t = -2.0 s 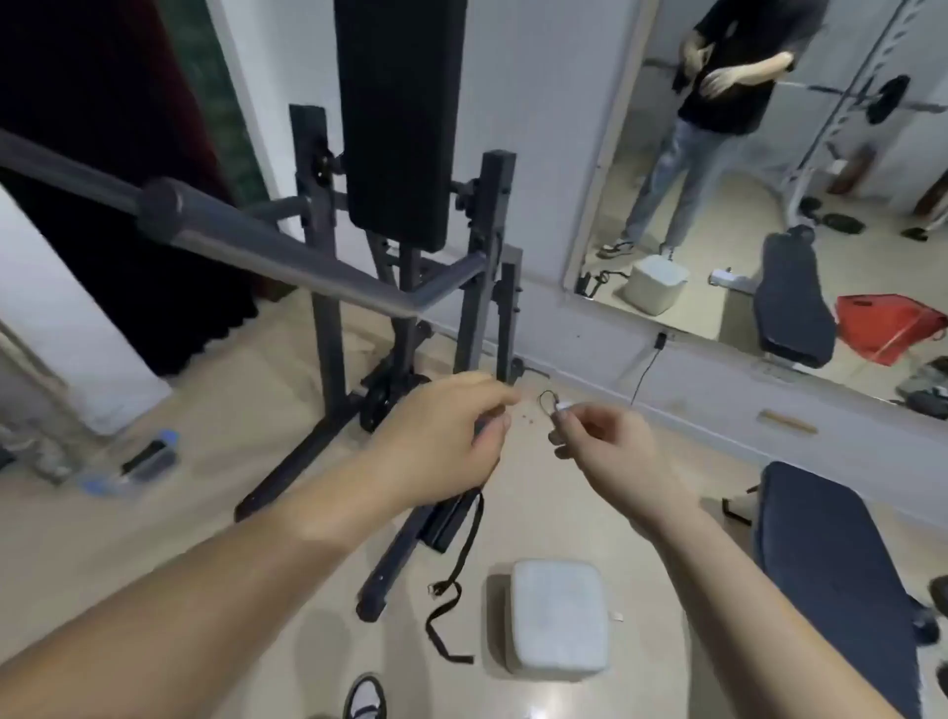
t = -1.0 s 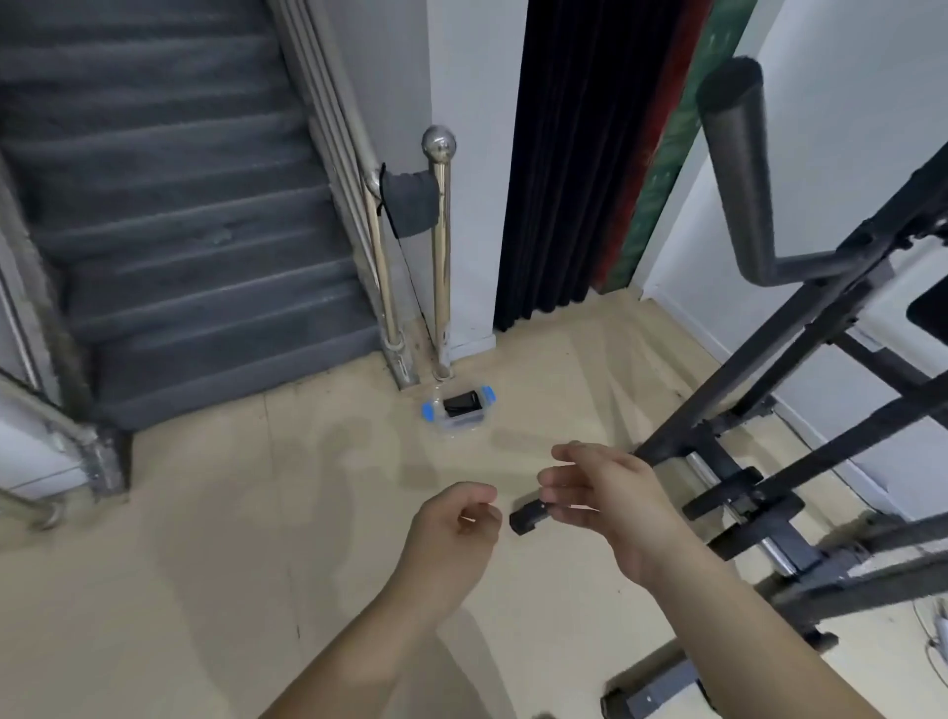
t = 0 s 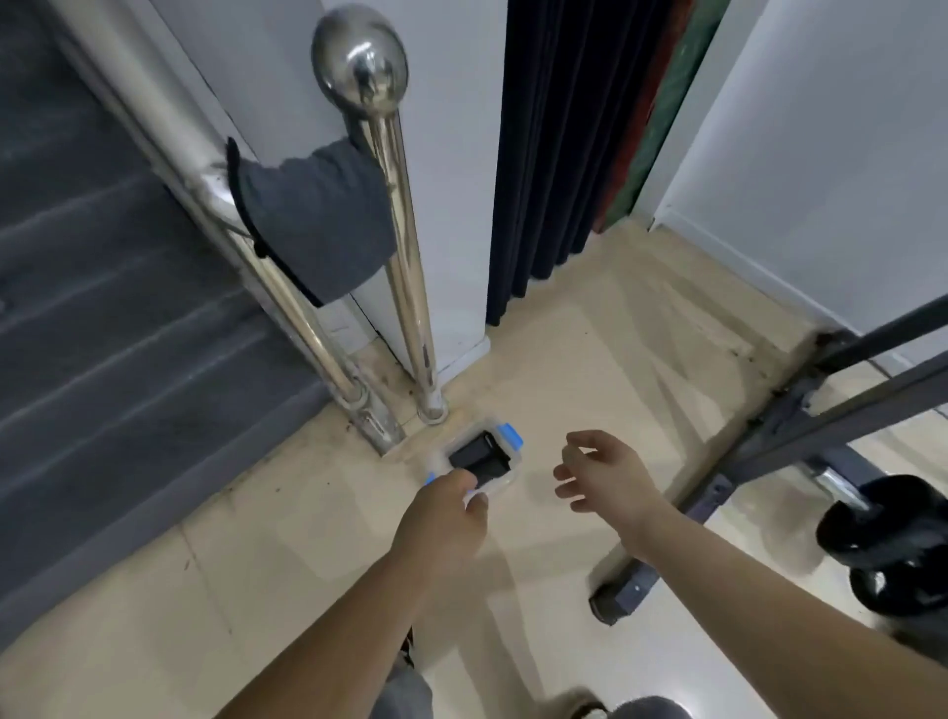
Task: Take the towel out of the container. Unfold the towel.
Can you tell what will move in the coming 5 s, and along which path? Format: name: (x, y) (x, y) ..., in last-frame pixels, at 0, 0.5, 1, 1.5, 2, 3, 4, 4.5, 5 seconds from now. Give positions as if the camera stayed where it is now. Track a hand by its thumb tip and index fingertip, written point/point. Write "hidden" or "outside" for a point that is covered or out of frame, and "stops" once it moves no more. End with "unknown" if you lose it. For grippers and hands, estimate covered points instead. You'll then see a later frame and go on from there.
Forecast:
gray towel with green underside: (480, 458) (480, 458) (488, 467) (508, 436) (905, 663) hidden hidden hidden hidden
left hand: (478, 496)/(470, 503) (473, 467)/(469, 468) (476, 474)/(471, 460) (509, 436)/(503, 431) (946, 668)/(916, 626) unknown
right hand: (569, 456)/(564, 444) (512, 464)/(512, 457) (513, 462)/(517, 455) (545, 439)/(551, 442) outside/(891, 584) unknown

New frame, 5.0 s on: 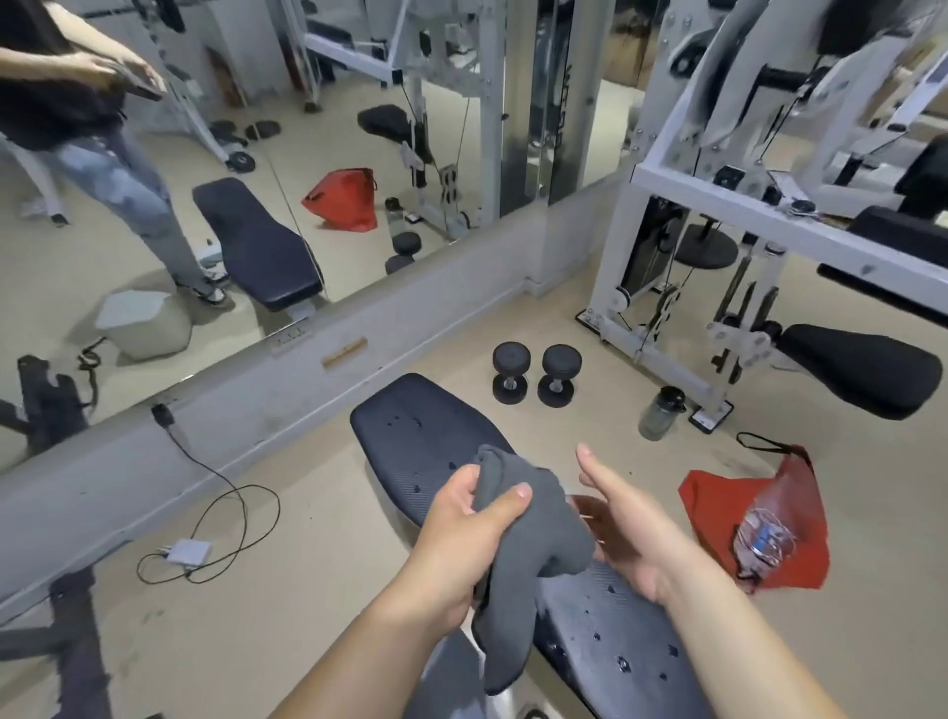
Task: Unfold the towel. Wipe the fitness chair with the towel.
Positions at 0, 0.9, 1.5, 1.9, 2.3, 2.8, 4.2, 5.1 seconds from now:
gray towel with green underside: (524, 549) (367, 386) (433, 420) (463, 401) (430, 417) (434, 411) (432, 395) (406, 389)
left hand: (526, 491)/(523, 484) (364, 381)/(368, 376) (417, 420)/(421, 415) (400, 435)/(402, 425) (385, 445)/(381, 440) (372, 435)/(372, 429) (365, 429)/(362, 412) (365, 431)/(363, 412)
right hand: (567, 449)/(547, 475) (366, 370)/(368, 379) (425, 415)/(433, 411) (444, 412)/(459, 414) (428, 435)/(441, 414) (430, 427)/(444, 411) (425, 403)/(443, 395) (402, 401)/(419, 387)

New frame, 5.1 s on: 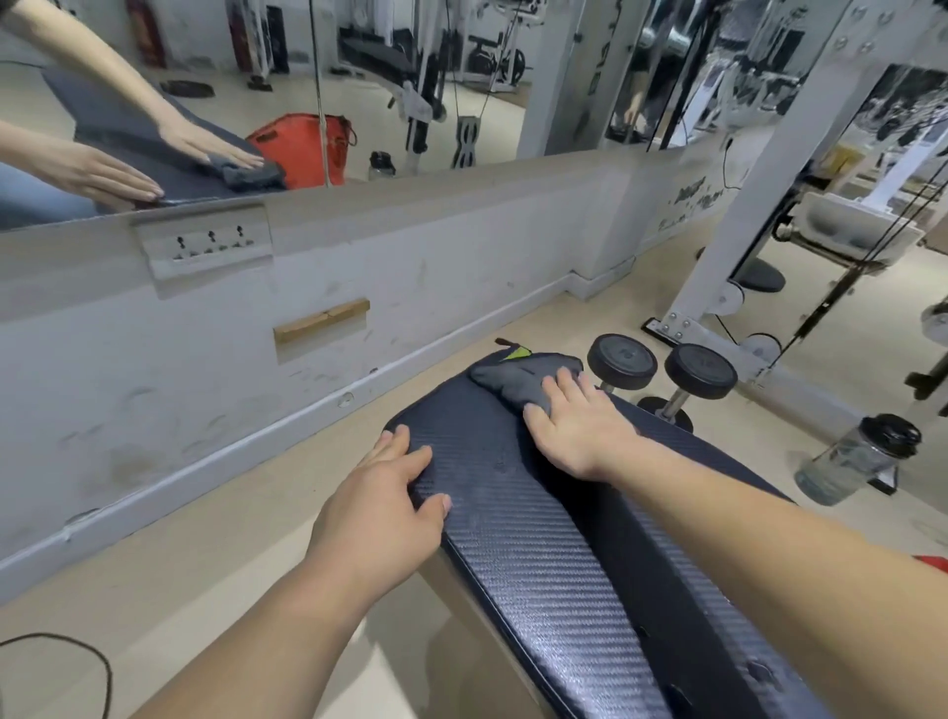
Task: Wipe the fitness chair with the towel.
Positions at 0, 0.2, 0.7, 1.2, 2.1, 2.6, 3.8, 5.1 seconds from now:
gray towel with green underside: (529, 379) (522, 372) (504, 366) (495, 370) (431, 441) (518, 419) (638, 575) (704, 499)
left hand: (446, 487)/(429, 430) (447, 489)/(421, 430) (434, 489)/(415, 430) (394, 481)/(400, 435) (362, 501)/(374, 490) (386, 496)/(391, 499) (629, 577)/(668, 507) (732, 510)/(709, 483)
right hand: (529, 407)/(550, 379) (511, 399)/(531, 369) (495, 389)/(515, 357) (498, 401)/(511, 365) (418, 483)/(423, 426) (503, 456)/(515, 416) (647, 612)/(611, 522) (833, 573)/(818, 536)

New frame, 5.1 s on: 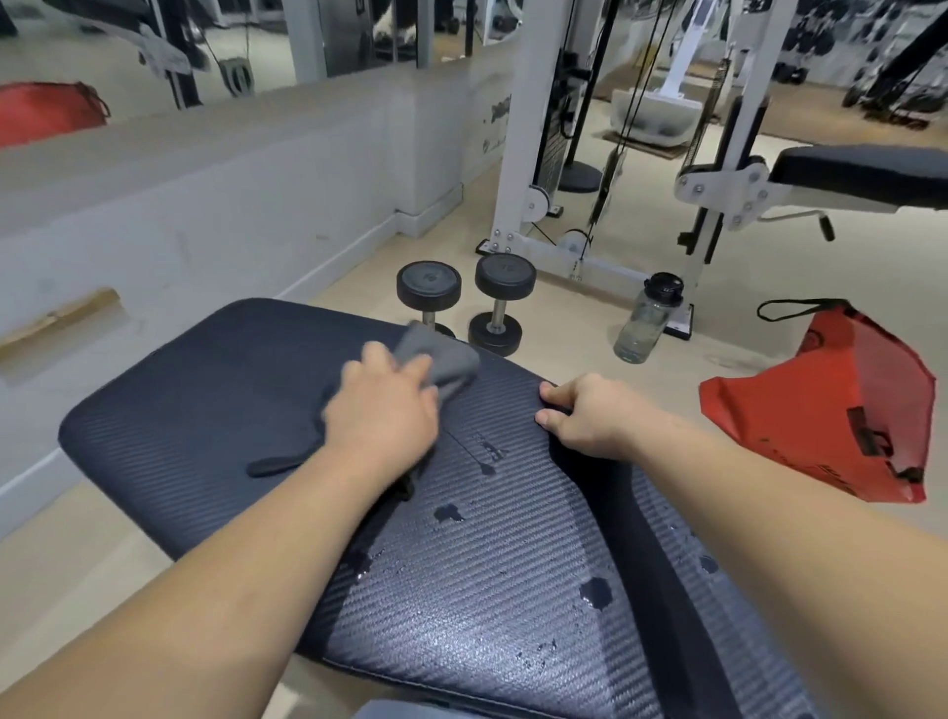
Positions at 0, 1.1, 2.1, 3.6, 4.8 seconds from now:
gray towel with green underside: (415, 385) (393, 402) (403, 538) (545, 432) (526, 391)
left hand: (433, 387)/(424, 370) (401, 421)/(410, 392) (397, 577)/(418, 539) (554, 444)/(551, 426) (535, 404)/(528, 380)
right hand: (534, 413)/(537, 387) (532, 411)/(541, 387) (461, 498)/(480, 453) (672, 464)/(660, 471) (679, 494)/(652, 432)

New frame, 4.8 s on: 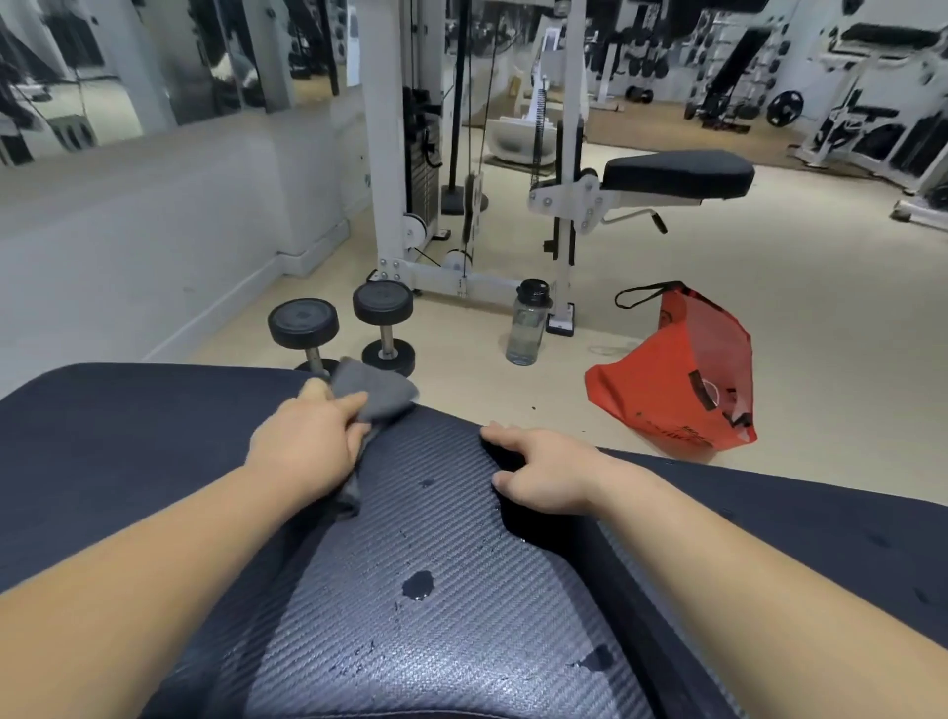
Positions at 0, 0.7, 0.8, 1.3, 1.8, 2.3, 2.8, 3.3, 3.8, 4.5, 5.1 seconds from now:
gray towel with green underside: (360, 408) (387, 442) (365, 437) (410, 532) (371, 551) (376, 558) (462, 618) (428, 550) (470, 525) (489, 530) (511, 536)
left hand: (367, 419)/(364, 397) (389, 449)/(410, 417) (386, 448)/(394, 413) (413, 545)/(440, 497) (383, 565)/(400, 509) (412, 566)/(408, 504) (490, 650)/(506, 564) (459, 550)/(460, 492) (412, 507)/(426, 508) (422, 536)/(435, 547) (551, 548)/(523, 519)
right hand: (500, 475)/(482, 424) (513, 449)/(499, 428) (535, 445)/(523, 439) (557, 454)/(536, 443) (534, 457)/(534, 449) (555, 443)/(548, 448) (495, 451)/(488, 456) (472, 558)/(456, 545) (455, 541)/(468, 492) (471, 581)/(482, 534) (621, 453)/(597, 448)

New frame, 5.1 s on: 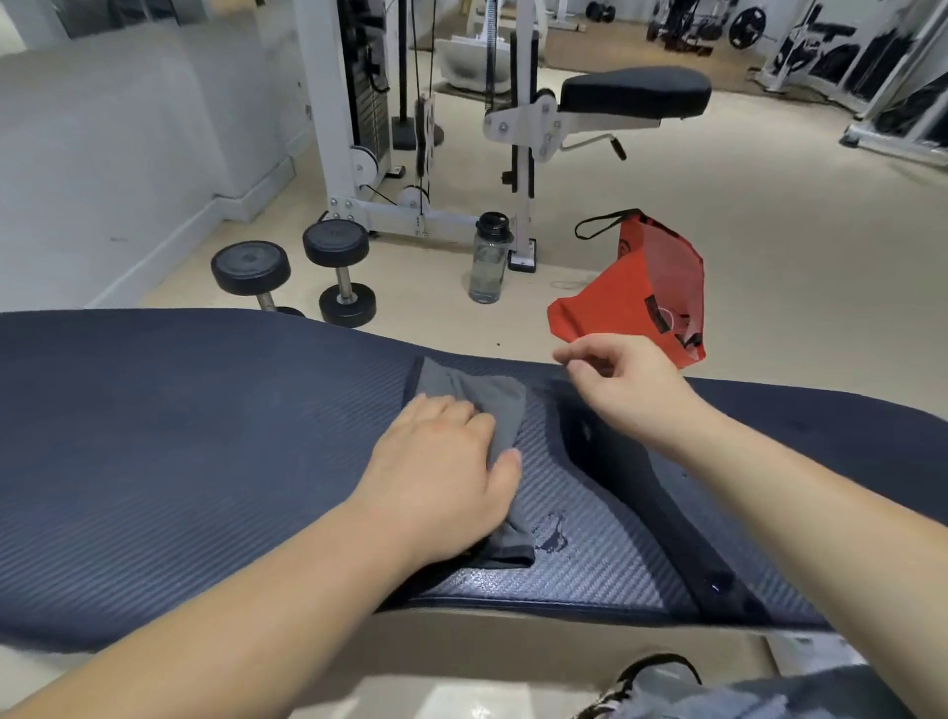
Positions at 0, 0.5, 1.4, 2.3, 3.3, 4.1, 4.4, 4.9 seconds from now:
gray towel with green underside: (474, 445) (486, 406) (499, 412) (595, 526) (580, 432) (635, 427) (689, 476) (667, 457)
left hand: (511, 451)/(486, 431) (525, 451)/(531, 412) (519, 413)/(522, 382) (616, 555)/(632, 502) (601, 418)/(577, 391) (662, 413)/(650, 382) (726, 463)/(724, 430) (695, 440)/(681, 414)
right hand: (576, 363)/(554, 361) (633, 392)/(598, 382) (644, 389)/(608, 377) (696, 401)/(668, 385) (759, 423)/(716, 367) (757, 446)/(717, 426) (777, 440)/(731, 379) (784, 432)/(743, 399)

